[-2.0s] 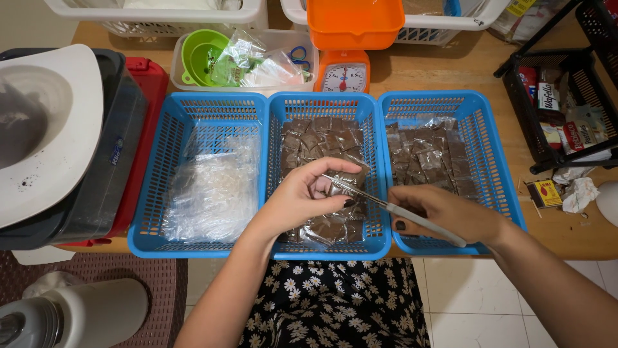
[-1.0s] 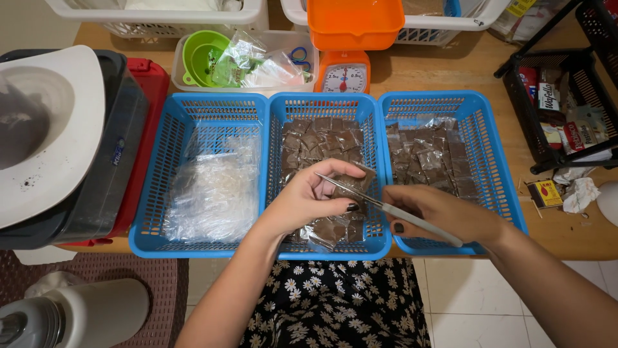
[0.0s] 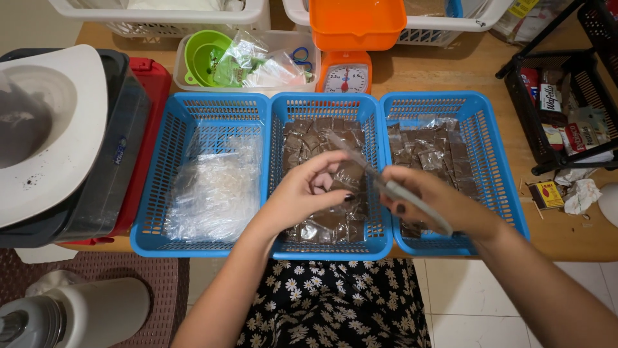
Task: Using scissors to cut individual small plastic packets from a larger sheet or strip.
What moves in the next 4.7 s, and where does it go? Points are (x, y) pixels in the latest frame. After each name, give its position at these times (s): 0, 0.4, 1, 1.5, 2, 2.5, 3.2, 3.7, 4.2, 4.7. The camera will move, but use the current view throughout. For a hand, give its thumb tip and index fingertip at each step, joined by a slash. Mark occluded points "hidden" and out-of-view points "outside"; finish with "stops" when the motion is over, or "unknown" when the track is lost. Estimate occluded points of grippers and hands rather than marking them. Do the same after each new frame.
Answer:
grey-handled scissors: (384, 182) (362, 170) (371, 153) (392, 134) (398, 197) (388, 201) stops
strip of brown plastic packets: (340, 180) (342, 186) (344, 187) (347, 179) (332, 159) (342, 169) (344, 171) (349, 172) stops
left hand: (345, 196)/(350, 157) (346, 201)/(344, 149) (345, 217)/(334, 171) (346, 199)/(350, 179) (331, 177)/(333, 155) (337, 186)/(341, 160) (338, 188)/(344, 161) (343, 192)/(346, 165) (343, 195)/(348, 166) (343, 198)/(344, 170)
right hand: (387, 213)/(380, 205) (350, 194)/(354, 180) (359, 181)/(363, 170) (366, 162)/(374, 157) (406, 221)/(412, 218) (395, 216)/(397, 221) (392, 216)/(396, 220) (392, 225)/(392, 221) (393, 230)/(391, 222) (393, 234)/(390, 224)

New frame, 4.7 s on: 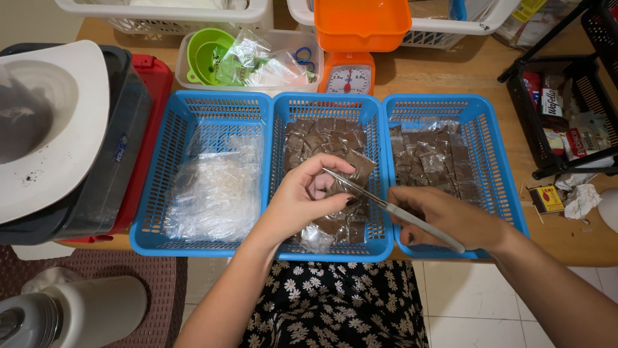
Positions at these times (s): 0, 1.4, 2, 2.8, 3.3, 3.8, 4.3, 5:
grey-handled scissors: (388, 206) (382, 205) (381, 205) (383, 207) (382, 206) (377, 206) (376, 205) (374, 201)
right hand: (395, 237)/(392, 226) (396, 236)/(377, 221) (392, 243)/(380, 222) (394, 243)/(385, 227) (389, 241)/(383, 226) (387, 238)/(376, 225) (384, 237)/(375, 226) (386, 232)/(364, 216)

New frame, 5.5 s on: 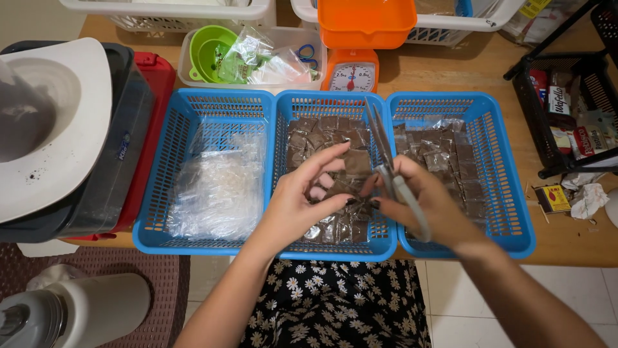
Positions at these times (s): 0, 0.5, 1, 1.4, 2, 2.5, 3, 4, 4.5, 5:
grey-handled scissors: (391, 172) (389, 165) (395, 164) (407, 142) (405, 193) (397, 208) stops
strip of brown plastic packets: (340, 184) (338, 185) (348, 186) (352, 176) (330, 161) (347, 171) stops
left hand: (347, 200)/(344, 146) (346, 198)/(346, 158) (346, 191)/(346, 189) (343, 199)/(343, 166) (328, 178)/(334, 157) (340, 193)/(346, 164) stops
right hand: (373, 208)/(374, 190) (356, 192)/(364, 176) (362, 186)/(371, 173) (372, 167)/(381, 160) (405, 218)/(406, 207) (406, 233)/(400, 227) (404, 229)/(398, 224) (404, 233)/(401, 224) stops

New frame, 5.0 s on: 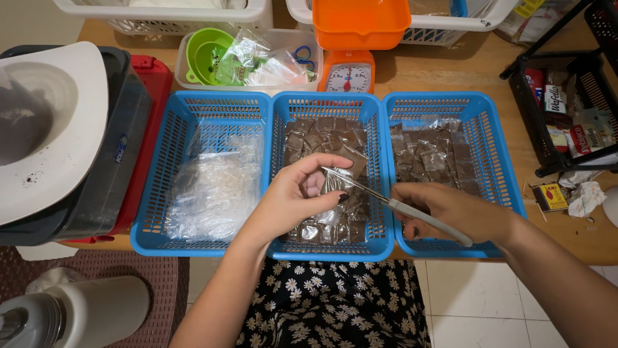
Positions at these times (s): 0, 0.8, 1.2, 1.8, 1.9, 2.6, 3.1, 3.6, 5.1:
grey-handled scissors: (390, 202) (388, 204) (389, 204) (386, 207) (386, 206) (380, 205) (385, 181) (370, 166) (386, 209)
strip of brown plastic packets: (344, 172) (351, 176) (350, 175) (353, 180) (353, 180) (356, 181) (345, 177) (339, 181) (337, 169)
left hand: (338, 196)/(344, 163) (345, 202)/(353, 170) (342, 203)/(345, 173) (345, 204)/(350, 179) (346, 205)/(350, 179) (351, 206)/(355, 178) (347, 195)/(352, 160) (346, 189)/(346, 155) (331, 191)/(335, 169)
right hand: (396, 231)/(399, 223) (396, 237)/(396, 224) (399, 234)/(399, 224) (398, 244)/(387, 222) (395, 246)/(386, 223) (385, 240)/(384, 224) (390, 219)/(378, 210) (351, 193)/(360, 176) (389, 243)/(387, 225)

